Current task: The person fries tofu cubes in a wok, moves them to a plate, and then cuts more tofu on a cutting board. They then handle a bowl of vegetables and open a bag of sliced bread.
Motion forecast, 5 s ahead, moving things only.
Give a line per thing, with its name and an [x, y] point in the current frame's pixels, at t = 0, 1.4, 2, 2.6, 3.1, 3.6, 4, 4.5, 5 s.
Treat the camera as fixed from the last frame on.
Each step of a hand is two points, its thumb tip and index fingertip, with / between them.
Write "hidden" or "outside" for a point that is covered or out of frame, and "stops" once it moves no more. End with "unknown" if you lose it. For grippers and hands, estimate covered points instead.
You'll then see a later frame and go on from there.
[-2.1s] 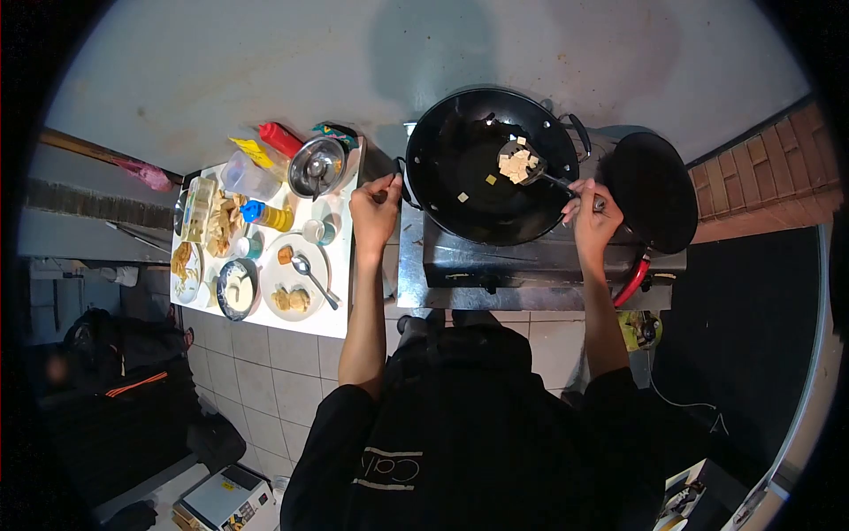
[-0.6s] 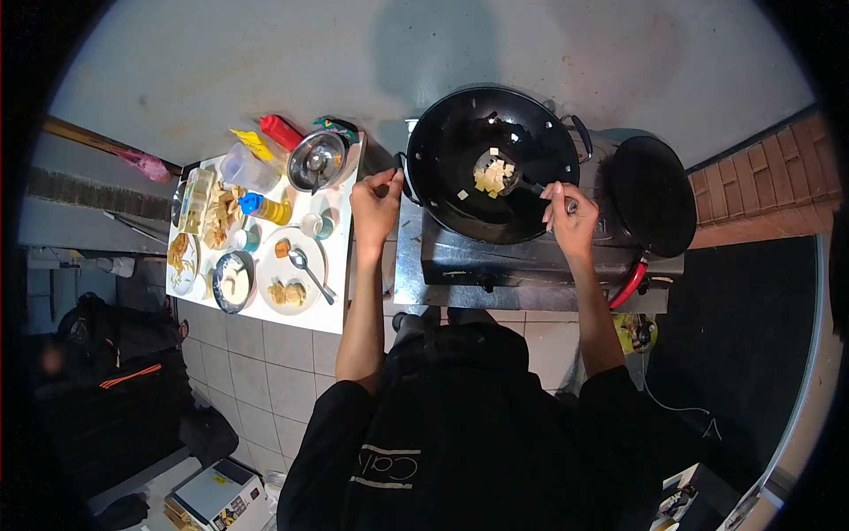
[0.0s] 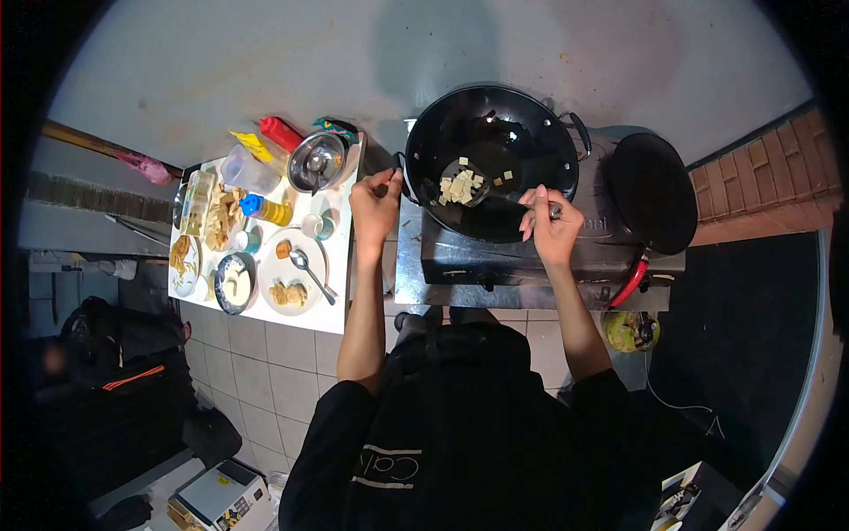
slotted metal spatula: [501, 198] [478, 202] [560, 177] [555, 157] [539, 153] [530, 149] [544, 145] [539, 143] [516, 145]
batch of tofu cubes: [459, 186] [430, 179] [520, 167] [522, 172] [499, 176] [488, 173] [504, 163] [497, 164] [472, 168]
right hand: [539, 186]/[527, 199] [533, 203]/[514, 209] [606, 163]/[594, 176] [576, 117]/[577, 139] [557, 114]/[559, 135] [551, 109]/[551, 129] [569, 105]/[571, 126] [555, 108]/[557, 127] [541, 113]/[539, 130]

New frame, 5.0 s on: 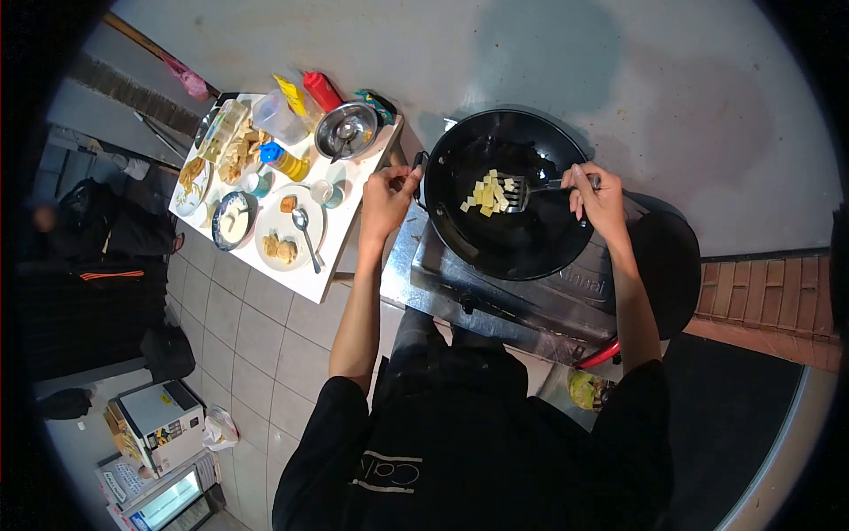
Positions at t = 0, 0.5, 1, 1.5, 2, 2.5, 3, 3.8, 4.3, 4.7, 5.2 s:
slotted metal spatula: [541, 187] [521, 187] [516, 188] [514, 189] [511, 185] [516, 176] [537, 184] [579, 208] [540, 238] [529, 257] [518, 259]
batch of tofu cubes: [490, 194] [466, 192] [463, 178] [464, 172] [461, 171] [464, 167] [481, 176] [522, 195] [486, 211] [476, 228] [469, 227]
right hand: [577, 164]/[569, 180] [565, 162]/[558, 179] [562, 168]/[552, 184] [556, 175]/[543, 189] [558, 172]/[542, 185] [565, 161]/[554, 176] [590, 169]/[578, 183] [638, 196]/[623, 209] [598, 253]/[583, 258] [579, 272]/[565, 278] [565, 276]/[551, 280]

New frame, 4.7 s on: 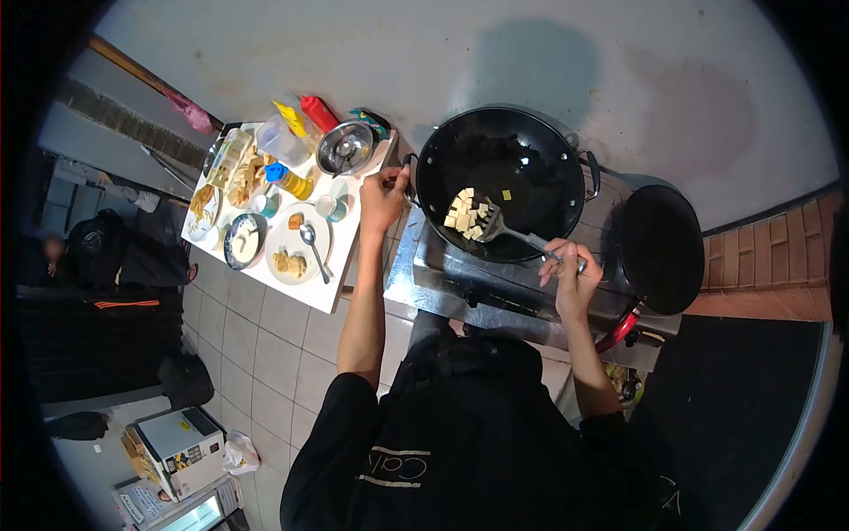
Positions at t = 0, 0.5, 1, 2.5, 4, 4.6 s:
slotted metal spatula: [520, 236] [508, 237] [502, 237] [505, 237] [464, 236] [464, 241]
batch of tofu cubes: [466, 214] [458, 212] [457, 212] [460, 214] [430, 210] [431, 212]
left hand: [408, 165]/[403, 170] [409, 167]/[403, 170] [407, 164]/[402, 170] [409, 165]/[404, 171] [409, 181]/[404, 172] [408, 184]/[404, 173]
right hand: [570, 244]/[557, 253] [556, 247]/[543, 254] [544, 248]/[535, 261] [552, 246]/[545, 267] [492, 237]/[487, 261] [493, 243]/[488, 266]

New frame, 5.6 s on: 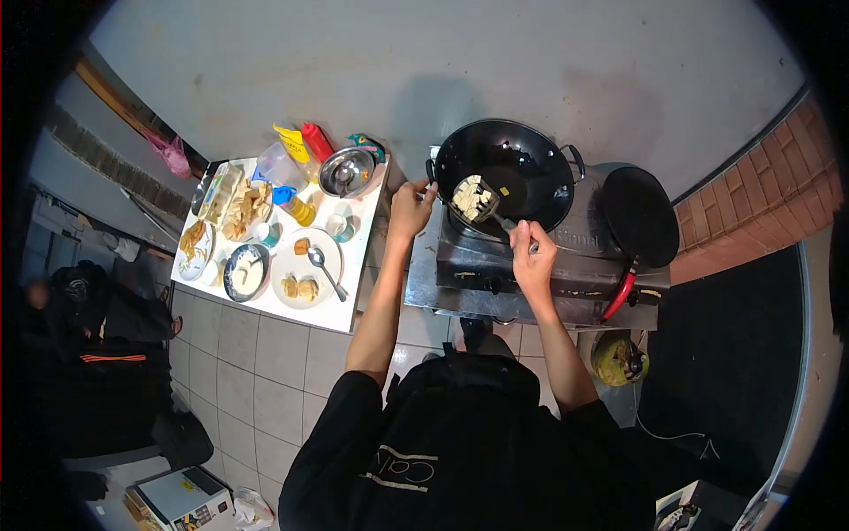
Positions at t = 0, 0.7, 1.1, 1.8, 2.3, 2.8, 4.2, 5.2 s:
slotted metal spatula: [500, 219] [501, 216] [497, 214] [509, 219] [511, 216] [522, 210] [540, 179] [327, 174]
batch of tofu cubes: [471, 198] [471, 197] [472, 196] [478, 200] [475, 202] [474, 203] [491, 176] [305, 192]
left hand: [436, 183]/[427, 177] [433, 180]/[426, 178] [434, 180]/[426, 179] [431, 177]/[422, 178] [431, 177]/[422, 179] [428, 176]/[422, 176] [404, 203]/[402, 200] [287, 242]/[291, 238]
right hand: [520, 219]/[519, 239] [525, 216]/[523, 237] [523, 213]/[520, 234] [519, 234]/[523, 243] [526, 230]/[531, 242] [560, 192]/[553, 214] [594, 153]/[588, 175] [360, 118]/[367, 148]

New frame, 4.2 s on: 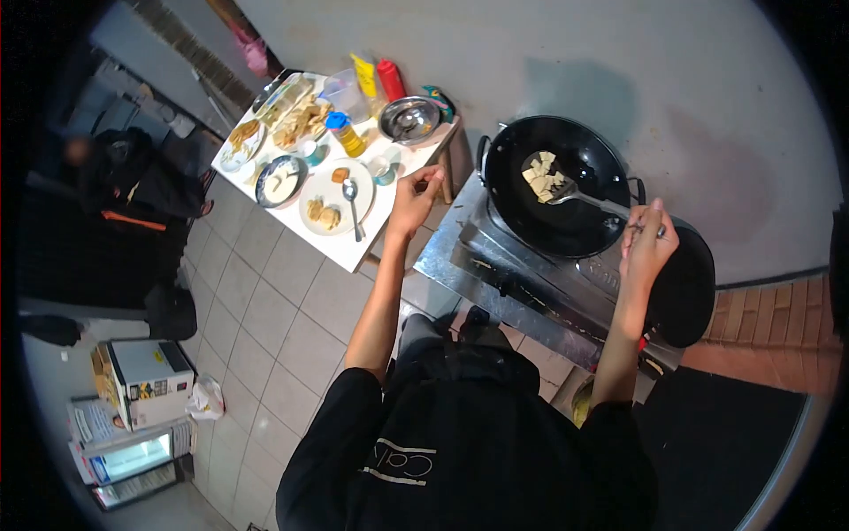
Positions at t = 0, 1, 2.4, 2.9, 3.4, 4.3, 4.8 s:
slotted metal spatula: [590, 200] [368, 114] [244, 120] [234, 136] [232, 132] [249, 78] [587, 160]
batch of tofu cubes: [543, 177] [354, 125] [254, 130] [245, 143] stops
left hand: [443, 169]/[443, 165] [321, 166]/[327, 164] [270, 187]/[272, 179] [266, 194]/[270, 189] [262, 193]/[267, 189] [273, 160]/[280, 155] [427, 139]/[438, 138]
right hand: [658, 198]/[642, 220] [414, 67]/[412, 100] [247, 108]/[251, 115] [235, 132]/[241, 132] [238, 142]/[240, 139] [274, 66]/[273, 77] [657, 200]/[645, 213]

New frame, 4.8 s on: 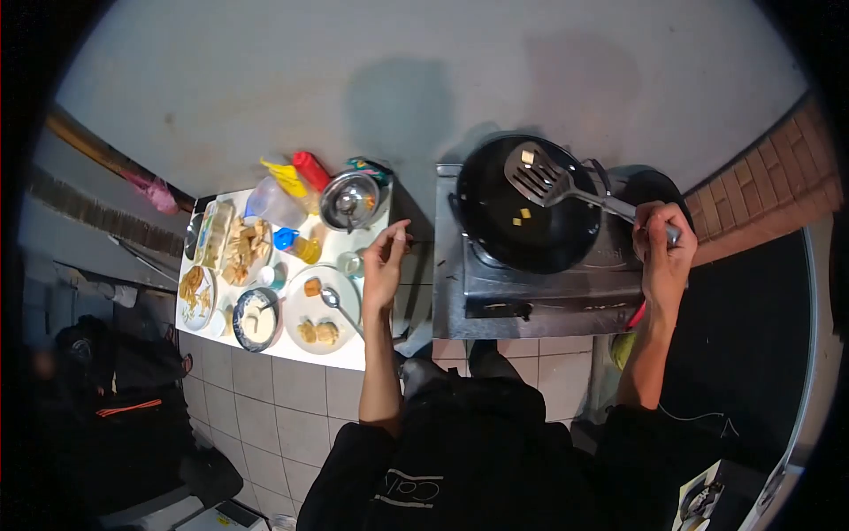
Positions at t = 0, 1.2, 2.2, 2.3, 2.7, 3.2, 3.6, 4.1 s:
slotted metal spatula: [584, 196] [559, 209] [538, 188] [537, 184] [518, 180] [511, 188] [522, 180] [526, 185]
left hand: [404, 229]/[409, 221] [456, 213]/[450, 216] [457, 211]/[450, 214] [457, 211]/[450, 215] [459, 210]/[452, 216] [456, 210]/[450, 217] stops
right hand: [658, 211]/[648, 221] [579, 178]/[581, 188] [551, 160]/[553, 171] [545, 157]/[548, 167] [509, 148]/[515, 154] [499, 153]/[505, 155] [524, 140]/[526, 150] [550, 144]/[549, 156]

